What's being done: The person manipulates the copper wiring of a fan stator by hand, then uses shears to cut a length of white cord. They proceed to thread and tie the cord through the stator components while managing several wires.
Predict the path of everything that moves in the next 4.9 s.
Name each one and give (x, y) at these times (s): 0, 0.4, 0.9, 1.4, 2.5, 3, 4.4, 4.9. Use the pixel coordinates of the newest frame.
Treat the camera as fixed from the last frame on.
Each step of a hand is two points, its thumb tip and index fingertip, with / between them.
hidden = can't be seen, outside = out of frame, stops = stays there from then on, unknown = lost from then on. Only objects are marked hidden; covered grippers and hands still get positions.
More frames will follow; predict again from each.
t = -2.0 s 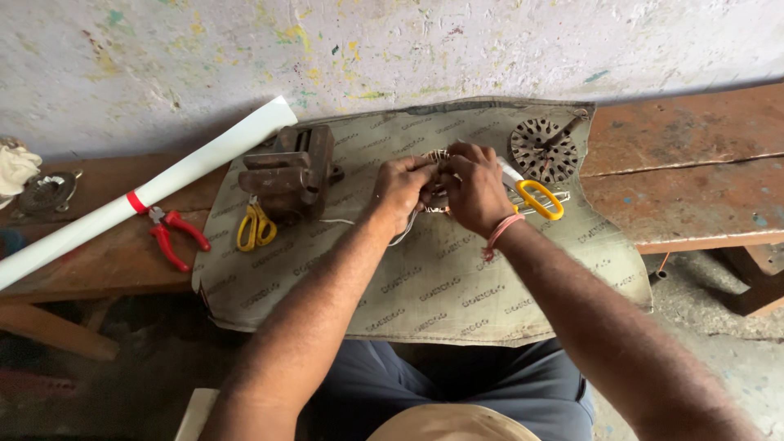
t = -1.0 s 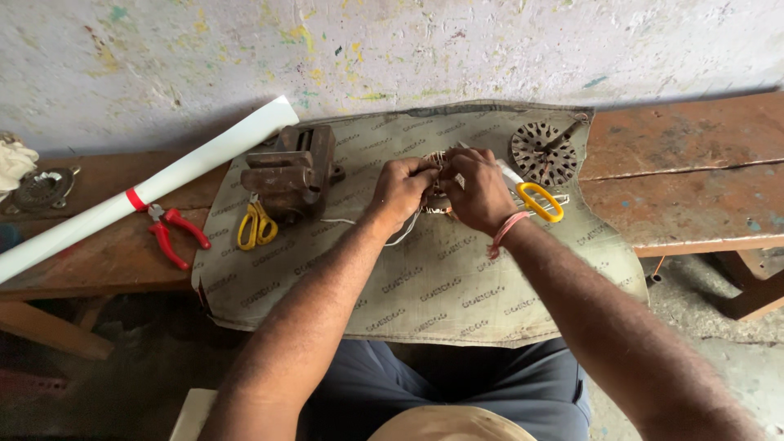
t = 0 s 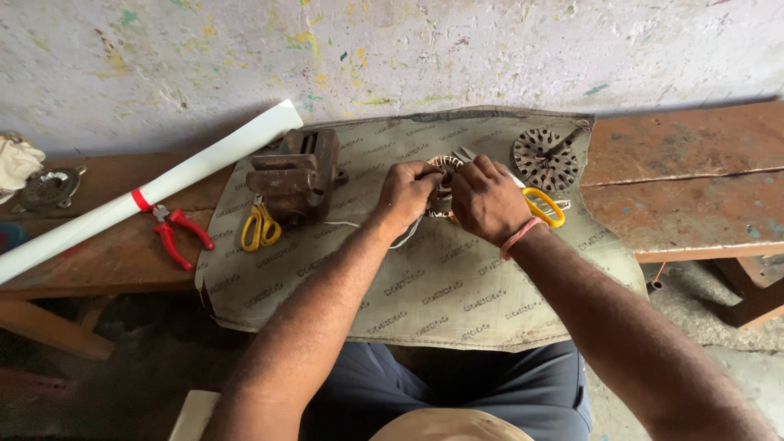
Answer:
left hand: (443, 175)/(448, 174) (445, 181)/(448, 177) (442, 174)/(439, 184) (440, 176)/(439, 182) (436, 179)/(432, 183) (434, 157)/(429, 162) (467, 170)/(468, 168) (467, 174)/(468, 175)
right hand: (459, 197)/(462, 189) (456, 174)/(460, 173) (451, 176)/(448, 159) (446, 178)/(444, 167) (457, 176)/(457, 172) (475, 178)/(475, 172) (490, 175)/(492, 159) (483, 171)/(484, 168)

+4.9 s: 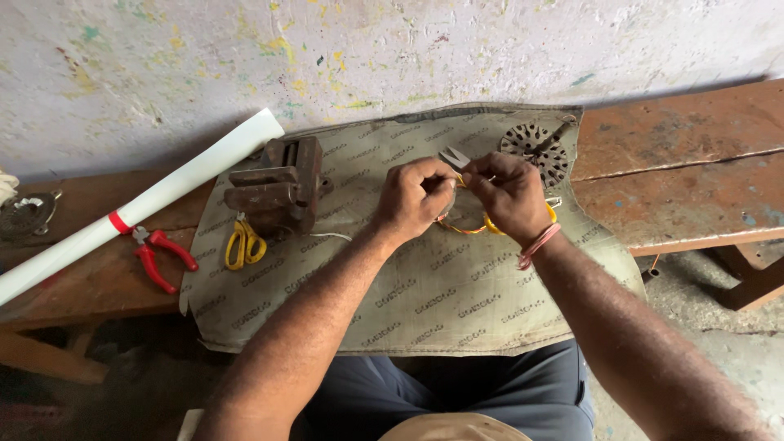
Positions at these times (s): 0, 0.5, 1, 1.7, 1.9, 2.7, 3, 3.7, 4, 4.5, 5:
right hand: (468, 177)/(469, 173) (476, 177)/(478, 171) (465, 179)/(463, 185) (458, 186)/(459, 187) (463, 186)/(462, 186) (466, 181)/(470, 180) (465, 183)/(461, 183) (461, 187)/(463, 185) (465, 173)/(465, 173) stops

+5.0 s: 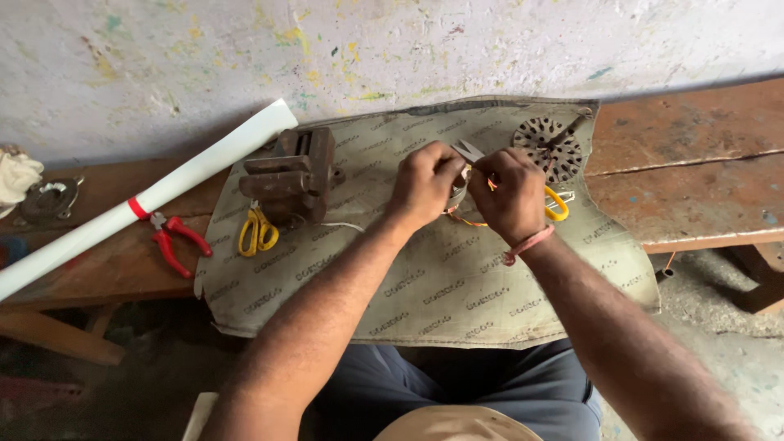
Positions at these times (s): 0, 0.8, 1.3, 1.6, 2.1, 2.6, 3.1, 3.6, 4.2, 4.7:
left hand: (461, 162)/(458, 163) (461, 177)/(459, 181) (454, 169)/(454, 173) (459, 182)/(460, 185) (458, 175)/(459, 180) (460, 177)/(458, 182) (454, 182)/(451, 180) (447, 170)/(445, 170) stops
right hand: (474, 170)/(479, 170) (491, 169)/(495, 167) (480, 179)/(483, 180) (481, 170)/(479, 170) (478, 188)/(480, 185) (490, 196)/(486, 193) (472, 186)/(471, 183) (490, 166)/(490, 162) (471, 171)/(475, 164) (475, 169)/(472, 177)

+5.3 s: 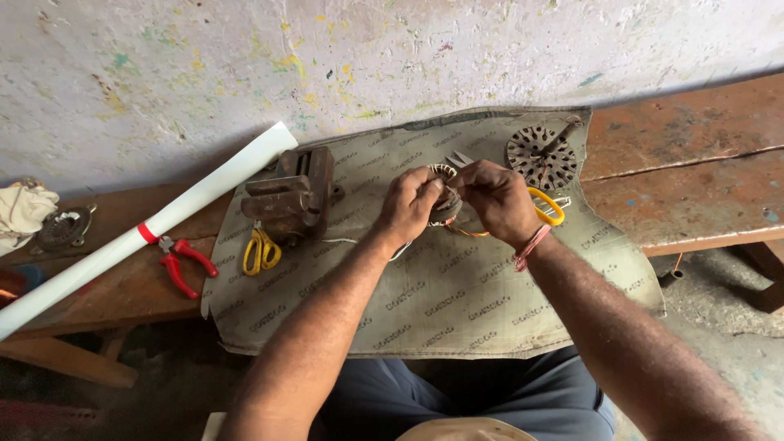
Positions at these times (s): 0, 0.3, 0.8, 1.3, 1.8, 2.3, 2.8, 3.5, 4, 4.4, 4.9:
right hand: (459, 189)/(457, 186) (466, 183)/(465, 176) (461, 183)/(465, 178) (462, 183)/(472, 160) (460, 184)/(468, 158) (486, 186)/(472, 179) (461, 179)/(456, 185) (467, 187)/(453, 185) (464, 178)/(458, 187) (462, 188)/(456, 182) (459, 192)/(457, 184)

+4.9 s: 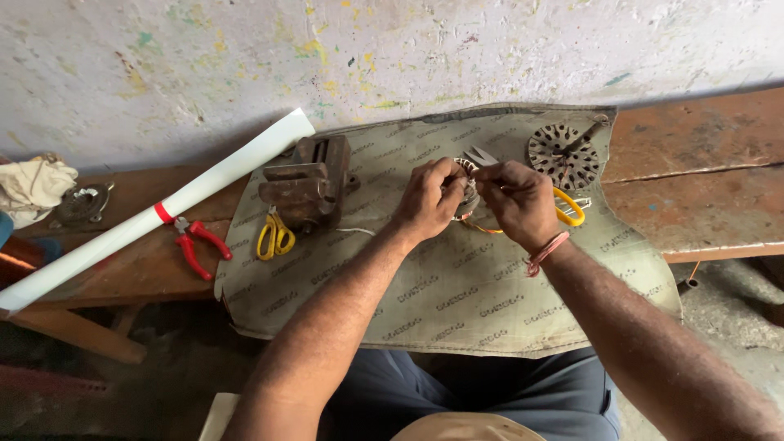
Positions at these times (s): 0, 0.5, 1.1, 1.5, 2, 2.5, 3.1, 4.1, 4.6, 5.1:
right hand: (477, 186)/(476, 178) (487, 190)/(472, 185) (474, 193)/(479, 169) (482, 190)/(472, 183) (495, 178)/(491, 167) (477, 187)/(477, 180) (485, 187)/(482, 174) (480, 185)/(478, 176) (466, 191)/(463, 180) (478, 180)/(483, 172)

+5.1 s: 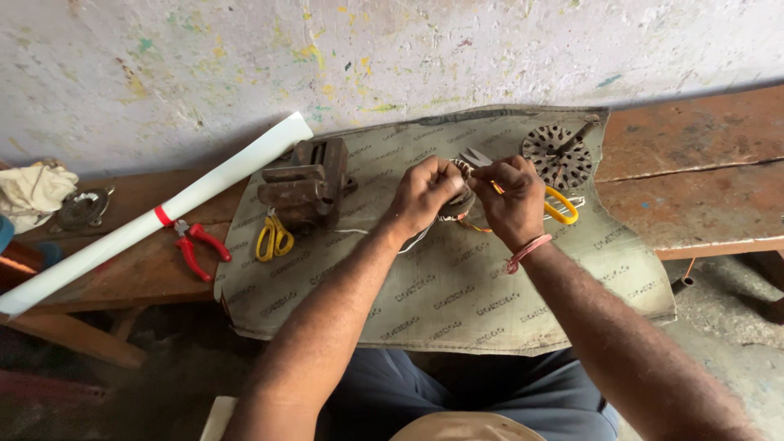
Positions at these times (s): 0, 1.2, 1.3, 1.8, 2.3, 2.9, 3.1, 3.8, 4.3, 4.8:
left hand: (457, 178)/(458, 181) (452, 179)/(459, 178) (458, 181)/(462, 183) (452, 179)/(453, 188) (443, 163)/(449, 156) (361, 124)/(362, 135) (367, 184)/(359, 194) (381, 228)/(367, 218) (379, 229)/(378, 216) (381, 224)/(382, 211)
right hand: (473, 181)/(478, 174) (477, 154)/(476, 160) (473, 156)/(474, 160) (621, 84)/(609, 86) (530, 141)/(522, 150) (555, 176)/(550, 181) (539, 178)/(539, 182) (486, 202)/(488, 199) (487, 201)/(490, 199) (491, 200)/(494, 198)

